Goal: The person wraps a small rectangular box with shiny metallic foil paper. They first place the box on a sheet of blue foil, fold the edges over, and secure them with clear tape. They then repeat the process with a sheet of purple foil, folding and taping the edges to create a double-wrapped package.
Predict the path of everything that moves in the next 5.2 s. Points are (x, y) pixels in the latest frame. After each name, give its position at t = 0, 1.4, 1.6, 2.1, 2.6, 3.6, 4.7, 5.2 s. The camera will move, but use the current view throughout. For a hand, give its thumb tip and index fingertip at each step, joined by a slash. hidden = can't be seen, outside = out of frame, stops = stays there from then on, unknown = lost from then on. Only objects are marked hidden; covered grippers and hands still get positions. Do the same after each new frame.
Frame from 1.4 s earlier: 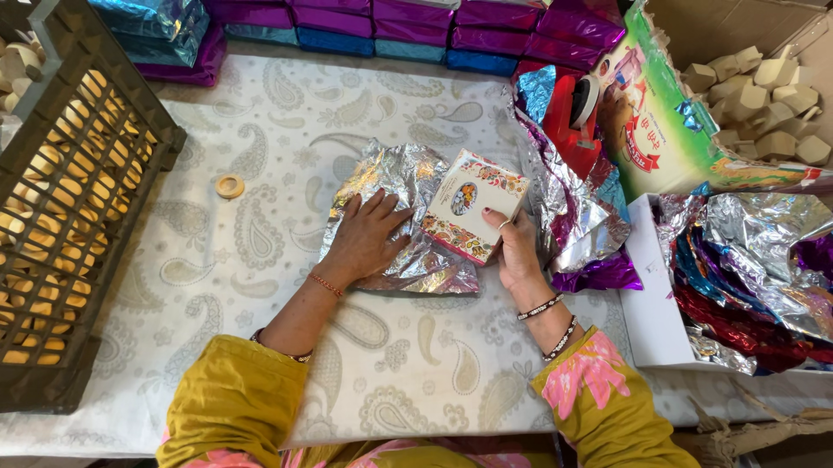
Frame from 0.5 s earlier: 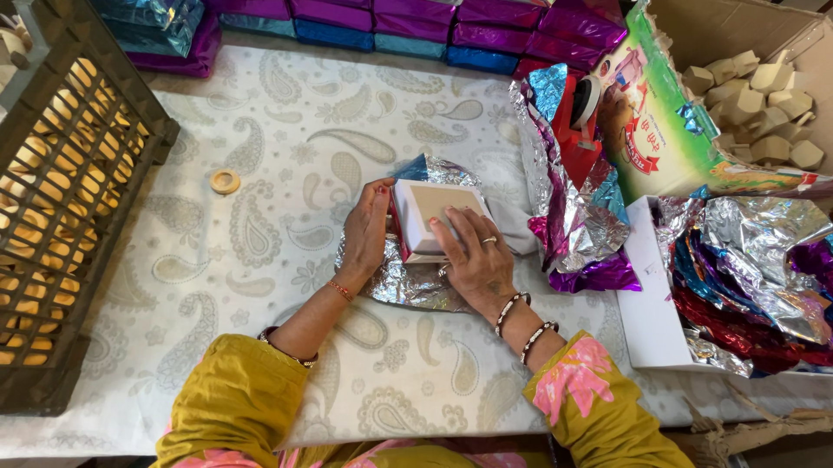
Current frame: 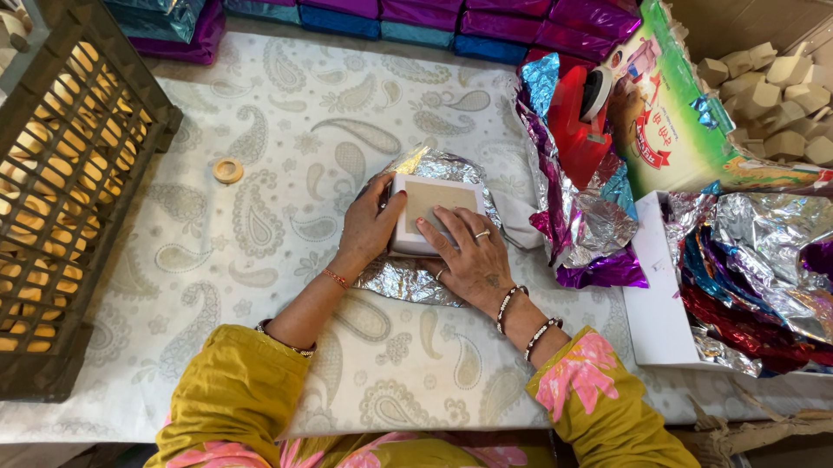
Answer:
small white cardboard box: (437, 216) (430, 219) (429, 219) (425, 223) (423, 223) (422, 215) (418, 226) (418, 222)
blue and silver foil sheet: (422, 231) (418, 230) (416, 229) (417, 231) (412, 226) (415, 230) (411, 234) (408, 222)
left hand: (402, 195)/(392, 176) (378, 184)/(354, 150) (382, 188)/(373, 183) (351, 193)/(344, 197) (351, 179)/(343, 186) (430, 248)/(429, 214) (419, 311)/(407, 304) (415, 281)/(410, 279)
right hand: (430, 265)/(419, 220) (426, 256)/(438, 214) (430, 253)/(438, 214) (496, 205)/(497, 198) (468, 230)/(472, 196) (434, 260)/(433, 218) (449, 252)/(437, 225) (447, 263)/(435, 224)

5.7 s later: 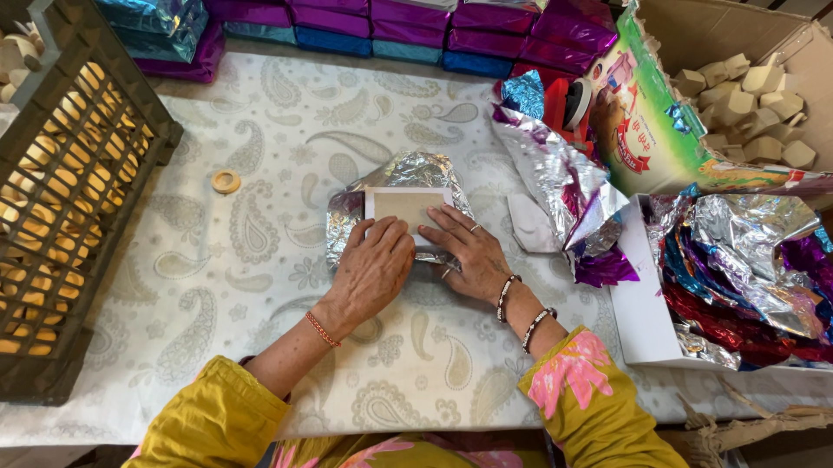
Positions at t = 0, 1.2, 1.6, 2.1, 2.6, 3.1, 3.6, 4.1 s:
left hand: (410, 254)/(407, 244) (405, 240)/(400, 241) (404, 239)/(400, 238) (375, 246)/(376, 236) (376, 243)/(379, 227) (367, 243)/(390, 234) stops
right hand: (436, 268)/(421, 227) (460, 243)/(456, 219) (434, 248)/(426, 232) (433, 244)/(428, 229) (441, 235)/(439, 224) (458, 226)/(457, 216) (468, 227)/(470, 227) (438, 246)/(429, 234)

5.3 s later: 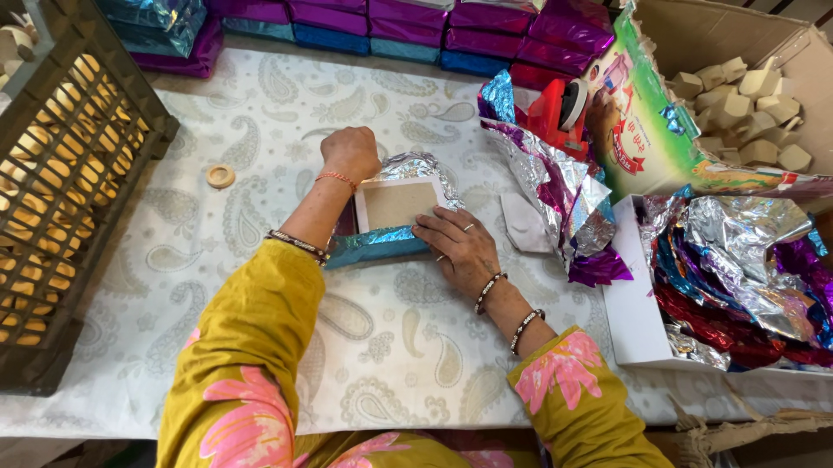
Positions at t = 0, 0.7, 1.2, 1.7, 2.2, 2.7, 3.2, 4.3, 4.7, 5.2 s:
left hand: (367, 158)/(364, 146) (391, 180)/(382, 162) (407, 178)/(398, 147) (433, 161)/(430, 158) (433, 193)/(427, 190) (411, 249)/(414, 198) (411, 240)/(413, 189) (402, 241)/(404, 194) stops
right hand: (435, 247)/(416, 228) (436, 246)/(416, 228) (438, 248)/(417, 229) (436, 246)/(418, 228) (439, 241)/(418, 227) (442, 243)/(418, 224) (431, 237)/(419, 224) (454, 189)/(454, 178) (465, 189)/(461, 161) (468, 183)/(470, 175)

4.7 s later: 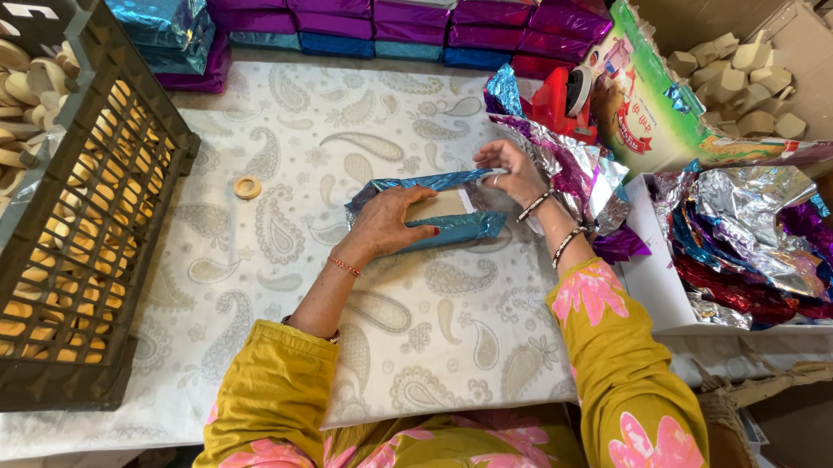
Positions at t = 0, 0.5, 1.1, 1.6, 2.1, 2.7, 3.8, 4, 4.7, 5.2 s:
left hand: (435, 234)/(432, 195) (436, 233)/(433, 196) (436, 233)/(432, 179) (426, 232)/(420, 165) (401, 199)/(392, 150) (376, 212)/(378, 181) (432, 229)/(418, 194) (431, 229)/(419, 197) (432, 226)/(419, 202) (428, 226)/(414, 202)
right hand: (486, 181)/(480, 155) (488, 176)/(489, 167) (439, 223)/(437, 195) (439, 221)/(438, 179) (442, 220)/(437, 193) (443, 220)/(439, 193) (445, 220)/(440, 196) (445, 220)/(440, 196) (470, 181)/(469, 166) (558, 176)/(560, 160)

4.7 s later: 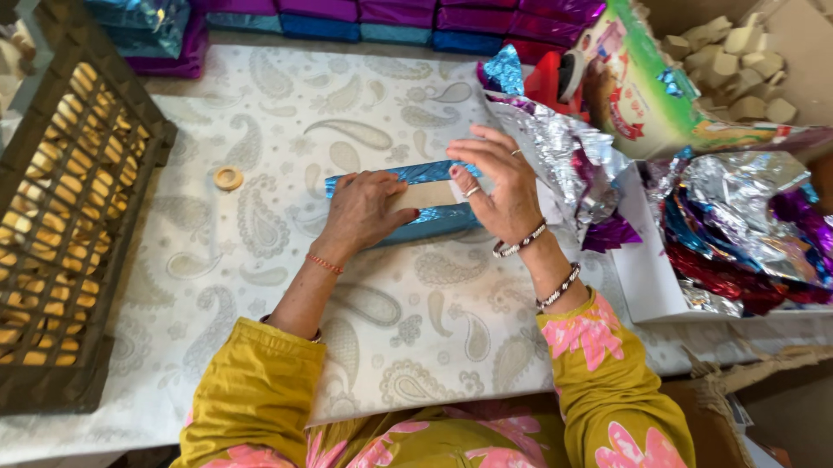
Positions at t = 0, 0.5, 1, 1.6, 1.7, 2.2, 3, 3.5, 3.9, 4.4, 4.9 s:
small white cardboard box: (416, 199) (414, 199) (408, 194) (406, 190) (407, 190) (406, 190) (406, 194) (406, 194) (407, 194) (404, 191) (396, 195)
crumpled purple and silver foil sheets: (562, 156) (562, 156) (548, 138) (542, 164) (523, 149) stops
strip of clear tape: hidden hidden hidden hidden hidden (571, 110) (570, 123) (569, 123) (570, 123) (579, 139) (415, 173)
left hand: (416, 217)/(403, 192) (412, 217)/(398, 192) (406, 208)/(397, 181) (403, 204)/(394, 178) (403, 204)/(395, 178) (404, 204)/(395, 177) (403, 207)/(394, 182) stops
right hand: (453, 170)/(452, 155) (543, 165)/(545, 148) (567, 101)/(571, 90) (488, 175)/(488, 168) (496, 157)/(491, 150) (570, 108)/(575, 111) (581, 113)/(578, 113) (573, 132)/(579, 127) (573, 135)/(580, 132) (587, 126)/(596, 123) (410, 166)/(415, 159)

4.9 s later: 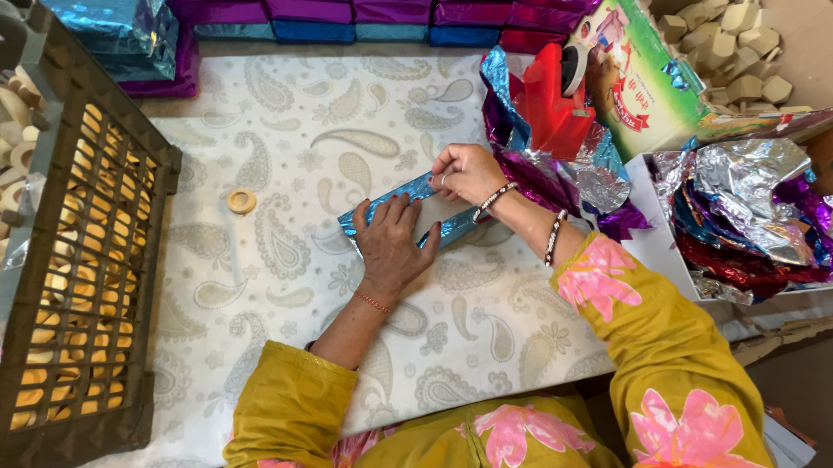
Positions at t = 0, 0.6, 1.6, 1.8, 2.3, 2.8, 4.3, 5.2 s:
small white cardboard box: (424, 214) (426, 212) (429, 212) (428, 213) (429, 215) (430, 217) (442, 216) (442, 218)
left hand: (436, 225)/(416, 201) (438, 226)/(416, 201) (436, 227)/(416, 203) (436, 224)/(417, 198) (437, 228)/(414, 187) (435, 243)/(408, 196) stops
right hand: (431, 179)/(435, 172) (448, 183)/(449, 177) (471, 168)/(476, 159) (444, 216)/(432, 183) (450, 245)/(434, 203) (457, 245)/(435, 206) (590, 104)/(588, 101) (588, 125)/(593, 120)

